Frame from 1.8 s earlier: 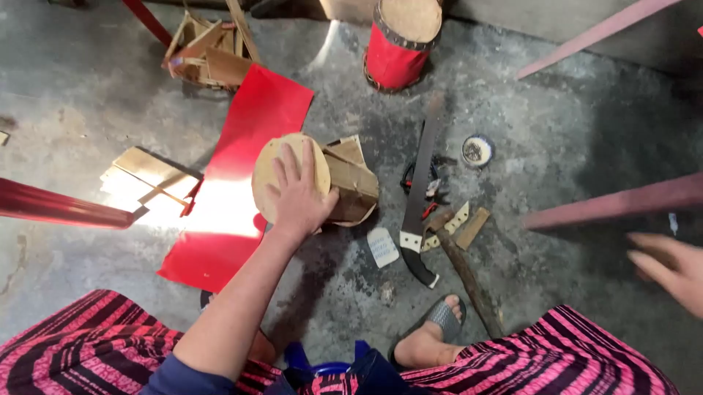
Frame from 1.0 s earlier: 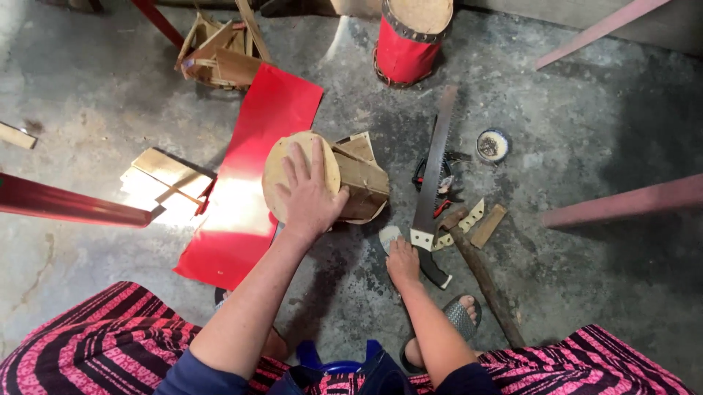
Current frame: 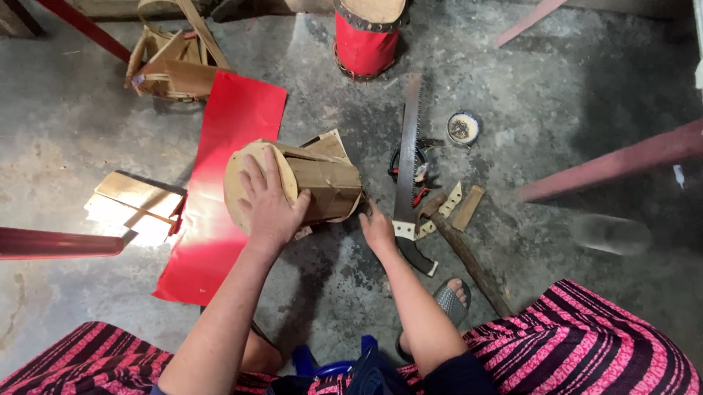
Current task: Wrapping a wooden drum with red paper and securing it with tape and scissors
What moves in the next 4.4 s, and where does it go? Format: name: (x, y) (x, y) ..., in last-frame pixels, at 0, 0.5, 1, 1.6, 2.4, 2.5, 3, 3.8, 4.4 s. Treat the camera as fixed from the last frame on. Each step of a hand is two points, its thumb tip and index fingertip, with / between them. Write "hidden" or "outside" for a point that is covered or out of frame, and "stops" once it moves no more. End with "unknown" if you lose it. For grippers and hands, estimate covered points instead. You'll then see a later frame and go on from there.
wooden slatted drum body: (316, 189) (317, 189) (322, 187) (309, 193) (312, 176) (316, 177) (309, 177) (325, 202) (304, 208)
round tan drumhead: (259, 190) (259, 192) (260, 190) (258, 200) (253, 189) (256, 190) (264, 178) (294, 168) (313, 169)
white tape roll: hidden (504, 219) (497, 230) (407, 158) (381, 143) (385, 141) (342, 187) (361, 206) (418, 161)
left hand: (310, 195)/(267, 149) (308, 198)/(265, 152) (311, 197)/(266, 152) (307, 204)/(263, 161) (300, 194)/(246, 148) (298, 191)/(244, 147) (321, 212)/(299, 147) (335, 219)/(328, 165) (358, 215)/(351, 169)
right hand: (362, 215)/(370, 201) (464, 223)/(477, 219) (484, 235)/(487, 235) (414, 174)/(417, 166) (379, 151)/(383, 151) (383, 150)/(388, 152) (348, 176)/(350, 180) (374, 199)/(370, 200) (429, 181)/(426, 160)

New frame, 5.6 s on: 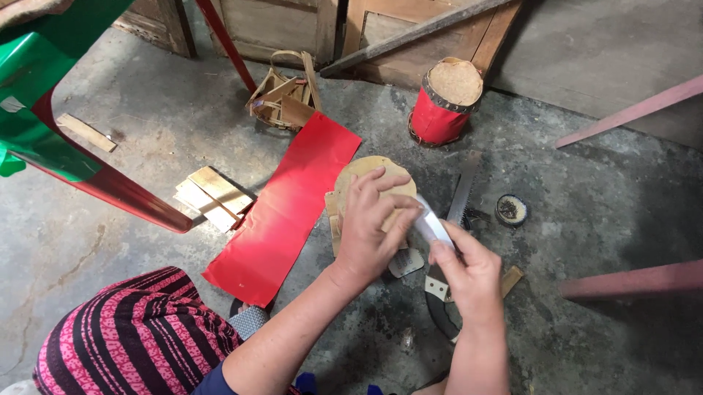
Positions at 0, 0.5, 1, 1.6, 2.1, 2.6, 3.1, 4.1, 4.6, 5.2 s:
red paper sheet: (283, 208) (283, 208) (283, 208) (283, 208) (283, 208) (289, 206) (290, 200) (305, 113) (355, 102) (387, 128)
white tape roll: (431, 225) (494, 214) (481, 228) (432, 235) (454, 232) (414, 284) (400, 297) (403, 289) stops
right hand: (435, 244)/(431, 226) (533, 229)/(506, 202) (527, 238)/(502, 221) (477, 241)/(448, 233) (463, 229)/(459, 226) (402, 287)/(405, 287) (396, 286)/(402, 288) (474, 182)/(509, 177) (512, 158)/(518, 148) (489, 184)/(493, 182)

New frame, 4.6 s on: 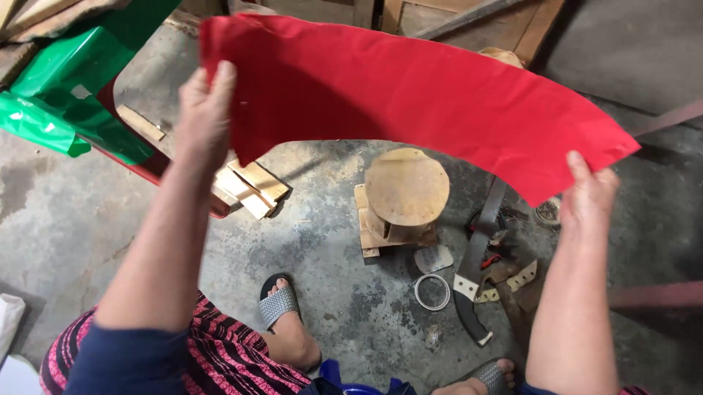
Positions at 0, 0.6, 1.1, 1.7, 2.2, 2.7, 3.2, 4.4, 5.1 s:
round tan drumhead: (406, 187) (406, 187) (406, 187) (406, 187) (406, 187) (406, 187) (406, 187) (421, 185) (412, 184)
red paper sheet: (406, 93) (438, 121) (463, 160) (442, 246) (400, 226) (434, 234) (442, 231) (429, 232) (414, 232)
left hand: (225, 67)/(242, 69) (312, 131)/(315, 133) (325, 211)/(327, 205) (379, 260)/(378, 256) (411, 251)/(404, 243) (410, 238)/(419, 233) (417, 237)/(420, 239) (379, 162)/(366, 177) (390, 219)/(361, 210)
right hand: (574, 158)/(581, 148) (541, 184)/(546, 182) (502, 227)/(502, 226) (444, 252)/(442, 240) (425, 254)/(429, 238) (437, 254)/(441, 242) (424, 251)/(436, 242) (420, 243)/(429, 248) (428, 249)/(419, 247)

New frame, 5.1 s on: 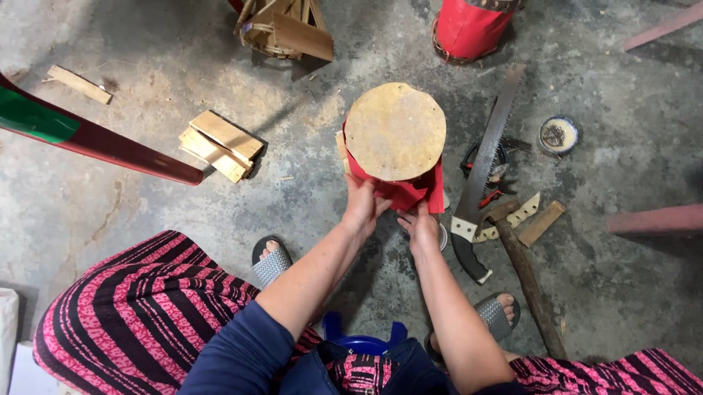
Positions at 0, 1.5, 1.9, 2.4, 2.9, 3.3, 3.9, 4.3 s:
wooden slatted drum body: (394, 168) (399, 149) (403, 149) (402, 164) (401, 165) (397, 162) (395, 167) (396, 173)
round tan drumhead: (395, 132) (382, 105) (342, 139) (345, 153) (348, 147) (349, 145) stops
red paper sheet: (400, 190) (411, 168) (412, 151) (405, 170) (403, 185) (398, 179) stops
left hand: (376, 176)/(345, 169) (378, 160)/(380, 119) (366, 161)/(342, 150) (369, 166)/(342, 149) (377, 175)/(367, 157) (364, 166)/(354, 166) (357, 158)/(346, 157) (361, 162)/(350, 157)
right hand: (425, 200)/(416, 198) (447, 182)/(445, 178) (464, 136)/(455, 138) (450, 138)/(453, 145) (447, 130)/(444, 137) (441, 131)/(442, 140) (438, 128)/(436, 103) (423, 125)/(416, 122)

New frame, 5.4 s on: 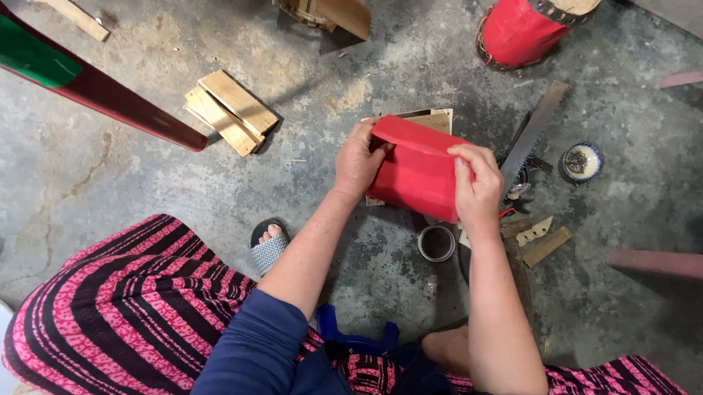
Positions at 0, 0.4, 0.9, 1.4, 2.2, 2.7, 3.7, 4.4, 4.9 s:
wooden slatted drum body: (420, 168) (423, 169) (430, 164) stops
round tan drumhead: hidden hidden (379, 120) (376, 123) (371, 137) (373, 135) (375, 134) (373, 128) (375, 127)
red paper sheet: (420, 168) (423, 169) (430, 164) stops
left hand: (393, 147)/(385, 133) (384, 144)/(391, 125) (377, 140)/(387, 138) (375, 148)/(384, 142) (370, 163)/(376, 117) (371, 161)/(376, 110) (371, 157)/(377, 113) (374, 158)/(399, 125) (374, 162)/(398, 137)
right hand: (458, 159)/(448, 152) (452, 174)/(443, 171) (467, 185)/(487, 172) (477, 164)/(504, 138) (480, 168)/(477, 159) (481, 168)/(481, 158) (484, 167)/(484, 158) (487, 169)/(480, 164) (427, 162)/(422, 144)

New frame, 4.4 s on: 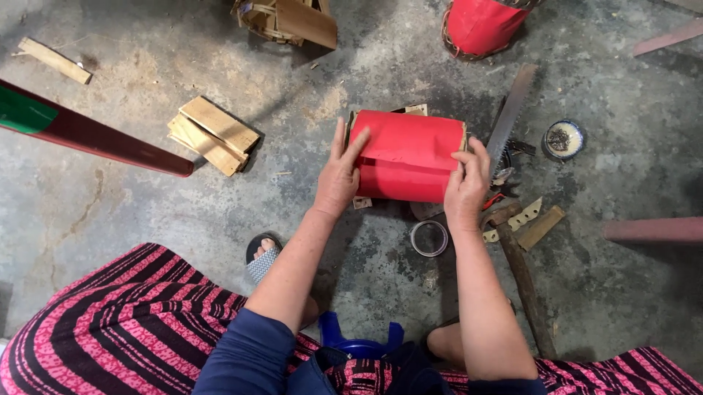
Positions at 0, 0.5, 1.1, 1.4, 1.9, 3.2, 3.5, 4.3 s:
round tan drumhead: (348, 134) (350, 133) (323, 130) stops
left hand: (352, 163)/(370, 128) (352, 166)/(371, 139) (385, 203)/(393, 187) (390, 198)/(397, 166) (391, 189)/(397, 160) (380, 184)/(370, 153) (362, 163)/(345, 137) (363, 160)/(344, 131)
right hand: (461, 161)/(453, 157) (405, 161)/(397, 143) (396, 157)/(392, 152) (396, 158)/(392, 153) (394, 150)/(390, 142) (393, 157)/(389, 153) stops

